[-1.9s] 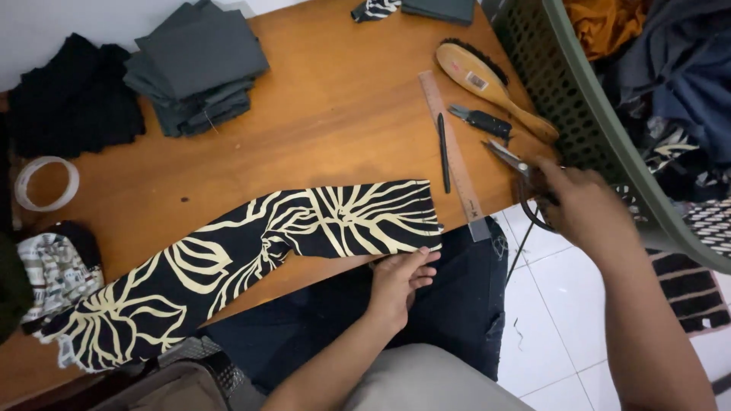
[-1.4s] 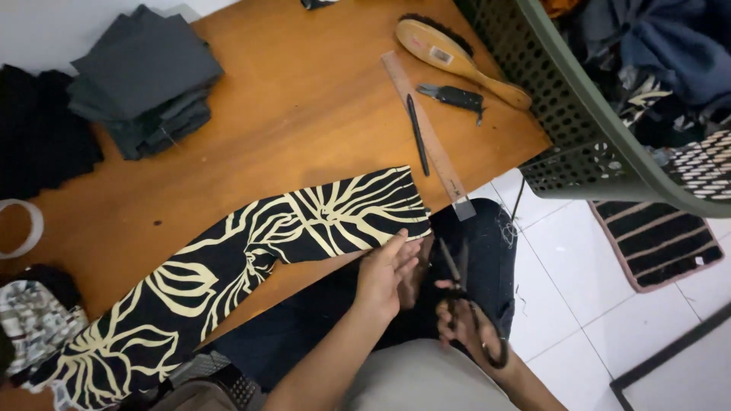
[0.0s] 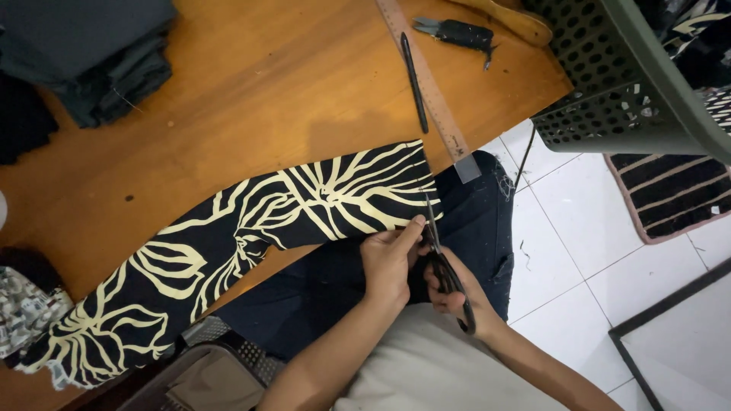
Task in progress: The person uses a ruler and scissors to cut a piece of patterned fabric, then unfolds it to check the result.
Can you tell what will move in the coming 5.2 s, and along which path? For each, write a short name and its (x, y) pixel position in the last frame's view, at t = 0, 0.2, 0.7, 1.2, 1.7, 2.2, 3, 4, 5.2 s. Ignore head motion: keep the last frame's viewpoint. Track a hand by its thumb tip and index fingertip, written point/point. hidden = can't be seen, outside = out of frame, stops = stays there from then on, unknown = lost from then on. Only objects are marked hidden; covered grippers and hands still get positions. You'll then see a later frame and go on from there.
left hand: (421, 220)/(421, 231) (424, 207)/(418, 229) (429, 211)/(423, 231) (434, 212)/(424, 237) (431, 216)/(422, 238) (436, 225)/(428, 231) (441, 229)/(431, 237) (437, 229)/(428, 234) (427, 217)/(411, 214)
right hand: (463, 297)/(416, 255) (449, 294)/(420, 244) (436, 278)/(419, 258) (449, 279)/(417, 258) (439, 270)/(419, 259) (447, 269)/(415, 261) (450, 265)/(416, 250) (445, 263)/(413, 259) (444, 258)/(418, 257)

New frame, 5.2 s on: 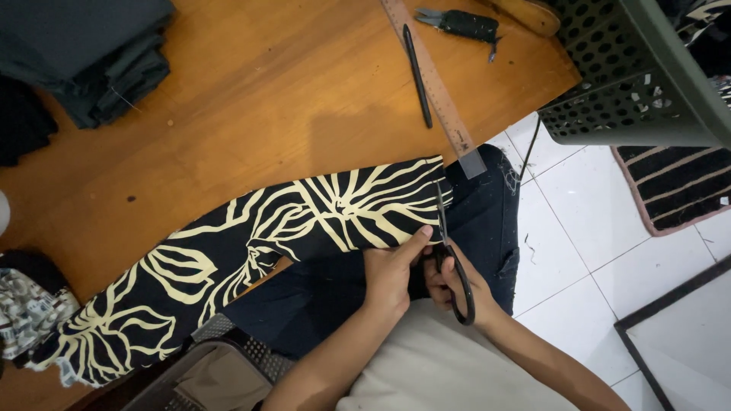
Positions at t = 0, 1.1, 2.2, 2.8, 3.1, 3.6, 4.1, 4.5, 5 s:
left hand: (432, 216)/(415, 213) (428, 228)/(403, 204) (426, 235)/(401, 209) (428, 238)/(403, 210) (433, 246)/(409, 218) (432, 247)/(409, 218) (433, 253)/(408, 221) stops
right hand: (449, 256)/(422, 255) (440, 254)/(423, 260) (448, 253)/(418, 241) (446, 249)/(415, 235) (446, 245)/(421, 234) (442, 248)/(425, 231) (449, 247)/(426, 231) stops

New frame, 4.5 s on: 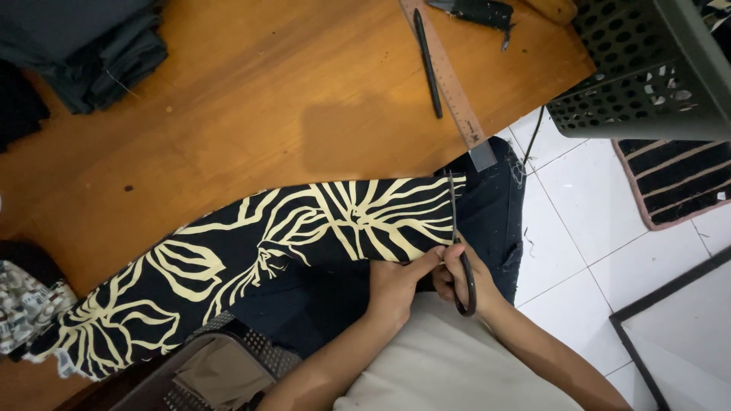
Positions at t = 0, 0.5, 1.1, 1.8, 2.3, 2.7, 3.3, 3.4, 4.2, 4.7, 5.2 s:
black and cream floral fabric: (254, 241) (253, 241) (251, 244) (245, 254) (237, 267) (227, 280) (217, 282) (206, 291) (241, 301) (336, 350) (410, 389)
large black-handled scissors: (456, 237) (456, 236) (457, 232) (494, 215) (540, 133) (530, 69) (514, 66) stops
left hand: (446, 248)/(420, 214) (447, 250)/(421, 216) (445, 251)/(420, 218) (429, 250)/(422, 250) (386, 265)/(379, 235) (390, 287)/(385, 275) (382, 300)/(388, 299) (380, 304)/(388, 302) (347, 319)/(346, 299) (235, 396)/(213, 374) outside
right hand: (454, 237)/(435, 227) (459, 236)/(433, 224) (460, 236)/(439, 226) (476, 224)/(459, 217) (536, 177)/(573, 134) (525, 116)/(556, 92) (411, 275)/(375, 236) (372, 269)/(360, 257) (439, 262)/(457, 253) (526, 258)/(529, 263) outside/(727, 228)

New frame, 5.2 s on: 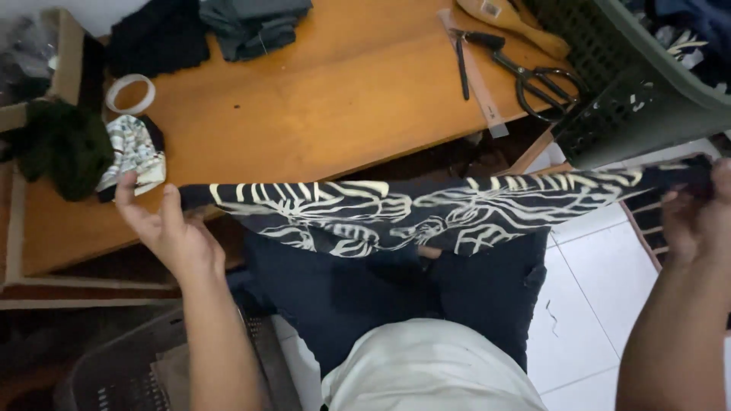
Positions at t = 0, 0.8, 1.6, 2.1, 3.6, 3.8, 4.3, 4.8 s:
black and cream floral fabric: (417, 215) (341, 104) (296, 56) (288, 31) (307, 65) (308, 73) (299, 97) (303, 84)
left hand: (175, 188)/(132, 177) (85, 42)/(104, 64) outside/(58, 1) outside (281, 99)/(272, 67) (288, 171)/(269, 109) (198, 231)/(193, 189) unknown
right hand: (724, 163)/(701, 172) outside outside outside (452, 98)/(458, 47) (470, 111)/(462, 73) (430, 152)/(411, 136) (404, 198)/(388, 185)

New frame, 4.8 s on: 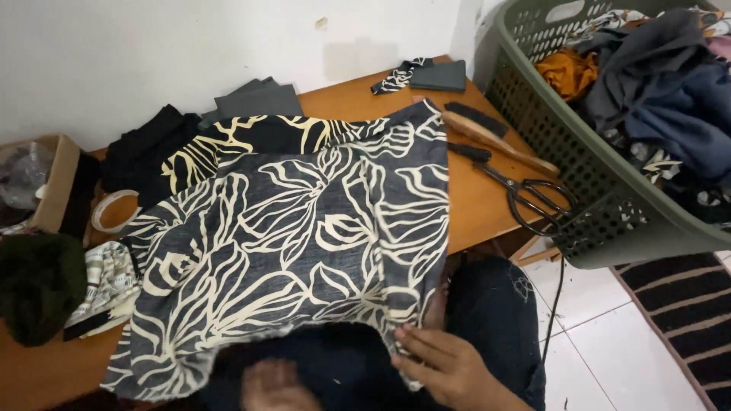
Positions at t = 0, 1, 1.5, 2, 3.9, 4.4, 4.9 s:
black and cream floral fabric: (297, 240) (306, 292) (311, 293) (307, 291) (335, 225) (353, 205) (336, 185)
right hand: (415, 375)/(394, 355) (592, 323)/(602, 312) outside/(726, 370) outside outside (571, 270)/(562, 258) (506, 250)/(500, 244)

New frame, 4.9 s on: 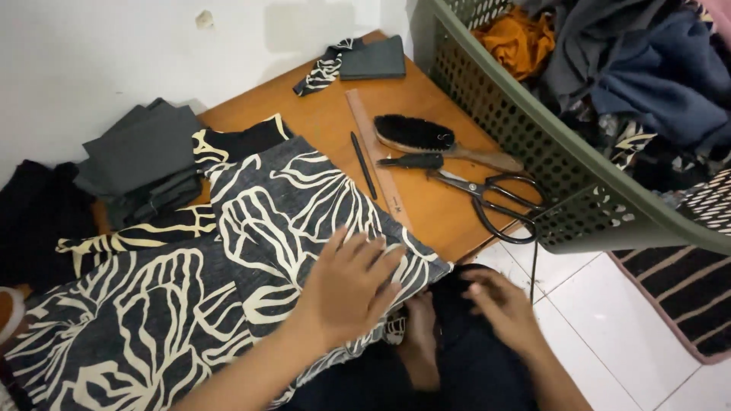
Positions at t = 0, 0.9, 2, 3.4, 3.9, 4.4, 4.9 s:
black and cream floral fabric: (228, 285) (182, 304) (161, 319) (141, 349) (139, 356) (149, 357) (148, 351)
small black thread snips: (415, 162) (415, 162) (490, 345) hidden hidden hidden hidden
left hand: (383, 274)/(388, 257) (276, 205)/(259, 176) (216, 229)/(209, 206) outside/(150, 373) outside/(148, 379) (148, 404)/(114, 374) (149, 401)/(114, 374)
right hand: (472, 288)/(465, 277) (371, 232)/(367, 212) (467, 325)/(459, 321) (323, 326)/(328, 328) (317, 324)/(319, 326) (323, 338)/(323, 323) (317, 338)/(317, 332)

